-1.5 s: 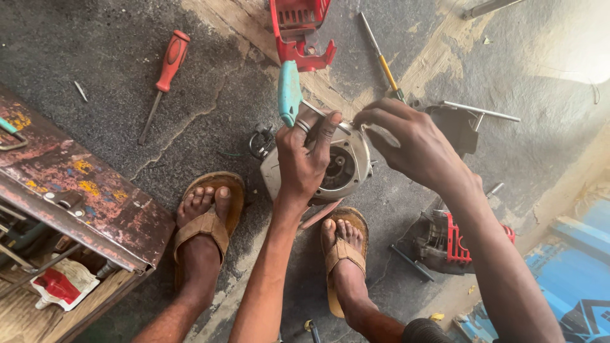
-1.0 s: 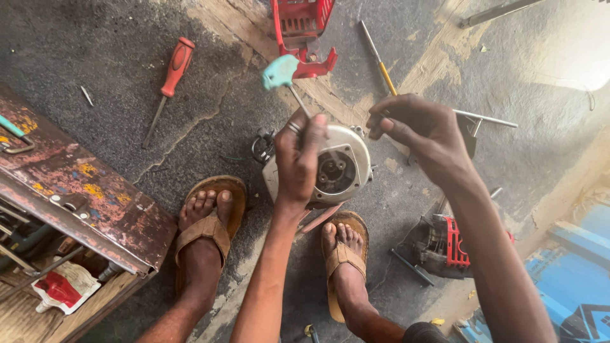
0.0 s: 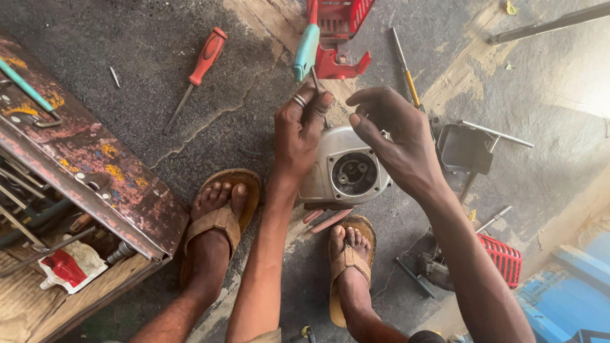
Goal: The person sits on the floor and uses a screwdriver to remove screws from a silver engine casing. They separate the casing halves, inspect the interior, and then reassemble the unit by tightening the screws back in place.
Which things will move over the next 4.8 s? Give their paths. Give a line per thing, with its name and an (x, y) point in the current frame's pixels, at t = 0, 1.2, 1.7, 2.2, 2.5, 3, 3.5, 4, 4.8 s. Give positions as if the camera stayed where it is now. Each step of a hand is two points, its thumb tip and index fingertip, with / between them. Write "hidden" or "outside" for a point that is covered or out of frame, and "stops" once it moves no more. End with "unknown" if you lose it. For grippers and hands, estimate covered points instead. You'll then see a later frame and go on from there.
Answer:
teal T-handle screwdriver: (310, 62) (319, 101) (320, 108) (314, 126) (322, 94) (329, 94) (315, 90) (330, 95) (322, 97)
left hand: (327, 94)/(330, 103) (332, 115)/(325, 109) (324, 115)/(325, 109) (321, 124)/(328, 111) (334, 116)/(326, 109) (335, 108)/(319, 100) (332, 102)/(320, 101) (335, 113)/(336, 101) (332, 113)/(334, 102)
right hand: (351, 120)/(351, 103) (351, 113)/(359, 94) (327, 141)/(356, 94) (332, 104)/(316, 100) (359, 91)/(363, 72) (324, 119)/(324, 102) (323, 121)/(323, 103) (329, 110)/(328, 102) (332, 112)/(326, 108)

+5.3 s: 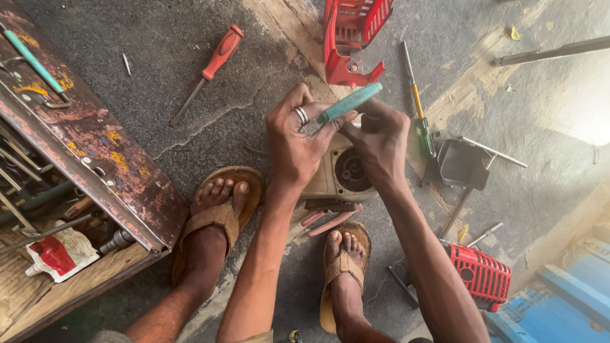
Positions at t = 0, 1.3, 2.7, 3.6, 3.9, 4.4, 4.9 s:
teal T-handle screwdriver: (349, 104) (337, 113) (325, 131) (420, 55) (416, 56) (463, 65) (505, 117)
left hand: (350, 118)/(342, 109) (344, 123)/(341, 113) (326, 135)/(335, 126) (333, 130)/(337, 117) (332, 123)/(330, 125) (310, 116)/(341, 109) (306, 112)/(325, 129)
right hand: (339, 116)/(342, 104) (332, 127)/(338, 109) (336, 134)/(332, 119) (391, 105)/(382, 107) (396, 107)/(384, 109) (415, 117)/(399, 119) (484, 174)/(466, 166)

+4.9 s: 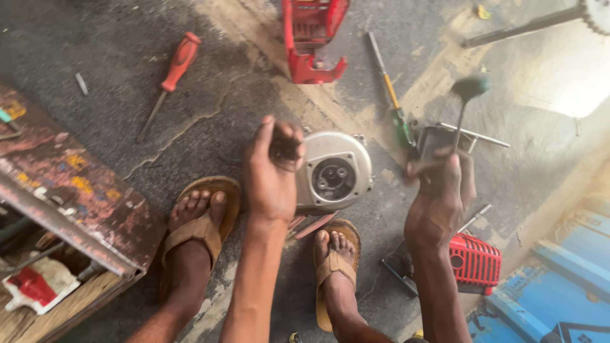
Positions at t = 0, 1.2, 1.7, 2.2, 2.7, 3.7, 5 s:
teal T-handle screwdriver: (465, 101) (498, 213) (393, 206) (388, 212) (385, 207) (330, 229) hidden
silver engine casing cover: (324, 171) (324, 171) (327, 158) (320, 161) (260, 160) (297, 180) (284, 179)
small bunch of dark screws: (285, 149) hidden (475, 156) (475, 156) (475, 156) hidden hidden
left hand: (263, 118)/(285, 133) (488, 152)/(471, 142) (335, 214)/(371, 120) (328, 208)/(366, 128) (324, 257)/(296, 111) (263, 242)/(248, 169) (197, 233)/(199, 176)
right hand: (451, 161)/(433, 154) (475, 241)/(468, 232) (375, 237)/(374, 235) (369, 239)/(370, 237) (372, 241)/(369, 233) (380, 265)/(373, 257) (396, 274)/(385, 275)

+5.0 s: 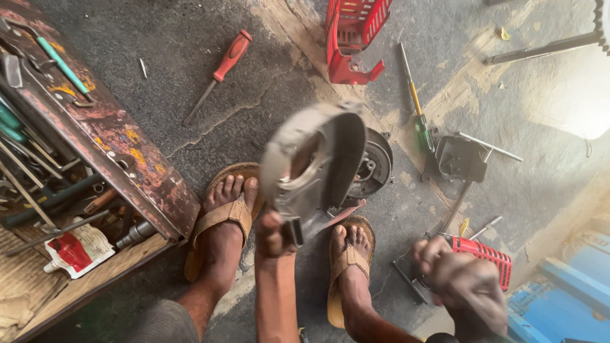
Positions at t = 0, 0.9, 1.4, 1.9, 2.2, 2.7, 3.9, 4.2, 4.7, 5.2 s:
teal T-handle screwdriver: hidden (381, 192) (460, 219) (390, 200) (419, 204) (373, 182) (523, 298) (373, 212) (425, 223) (512, 314)
silver engine casing cover: (315, 170) (266, 159) (261, 157) (266, 156) (258, 157) (261, 154) (259, 156) (250, 160) (254, 155) (242, 159)
left hand: (241, 203)/(241, 157) (223, 198)/(236, 161) (214, 195)/(232, 134) (221, 197)/(234, 131) (214, 197)/(231, 132) (217, 198)/(231, 132) (184, 207)/(194, 139) (219, 207)/(219, 139) (208, 197)/(212, 130) (167, 180)/(178, 115)
right hand: (415, 265)/(405, 266) (394, 232)/(390, 233) (410, 231)/(401, 238) (402, 238)/(397, 240) (403, 235)/(399, 240) (394, 222)/(388, 230) (412, 240)/(405, 239) (390, 226)/(387, 228) (363, 223)/(378, 214) (401, 227)/(396, 223)

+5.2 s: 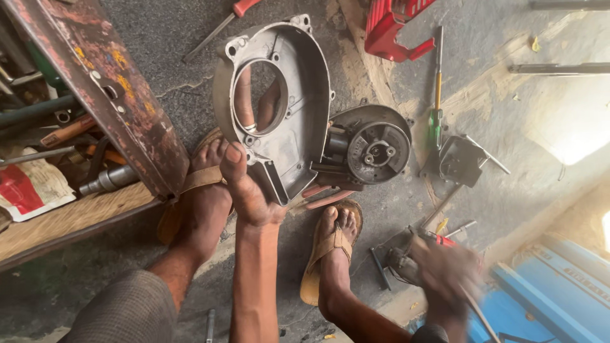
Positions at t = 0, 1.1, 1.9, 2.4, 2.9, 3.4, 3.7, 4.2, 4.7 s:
teal T-handle screwdriver: (488, 329) (590, 320) (484, 236) (559, 290) (554, 315) (450, 184) (559, 252) (537, 267) (431, 161)
left hand: (190, 109)/(206, 22) (226, 150)/(244, 72) (230, 148)/(244, 73) (226, 150)/(250, 81) (224, 152)/(242, 78) (226, 152)/(243, 75) (225, 147)/(246, 81) (230, 149)/(247, 81) (231, 147)/(248, 82)
right hand: (397, 223)/(391, 218) (419, 223)/(411, 218) (434, 236)/(430, 227) (421, 231)/(419, 222) (415, 223)/(416, 220) (411, 208)/(407, 202) (429, 222)/(426, 213) (417, 219)/(416, 219) (422, 213)/(408, 219)

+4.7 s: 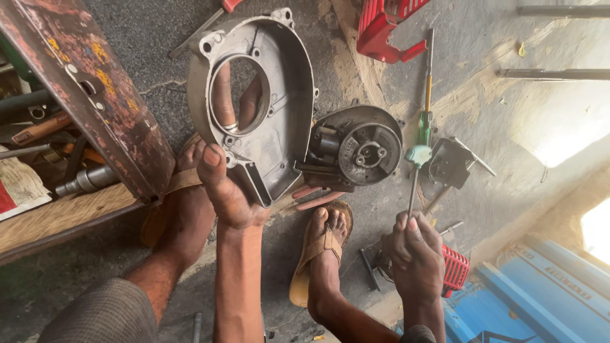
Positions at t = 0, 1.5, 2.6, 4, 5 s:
teal T-handle screwdriver: (417, 163) (432, 202) hidden hidden hidden
silver engine casing cover: (254, 105) (372, 146) (361, 152) (352, 150) (364, 151)
left hand: (211, 150)/(231, 81) (363, 204)/(413, 127) (297, 138)/(291, 131) (312, 130)/(309, 127) (317, 146)/(320, 134)
right hand: (409, 214)/(395, 220) (423, 246)/(418, 243) (350, 205)/(375, 126) (346, 193)/(341, 120) (358, 196)/(342, 123)

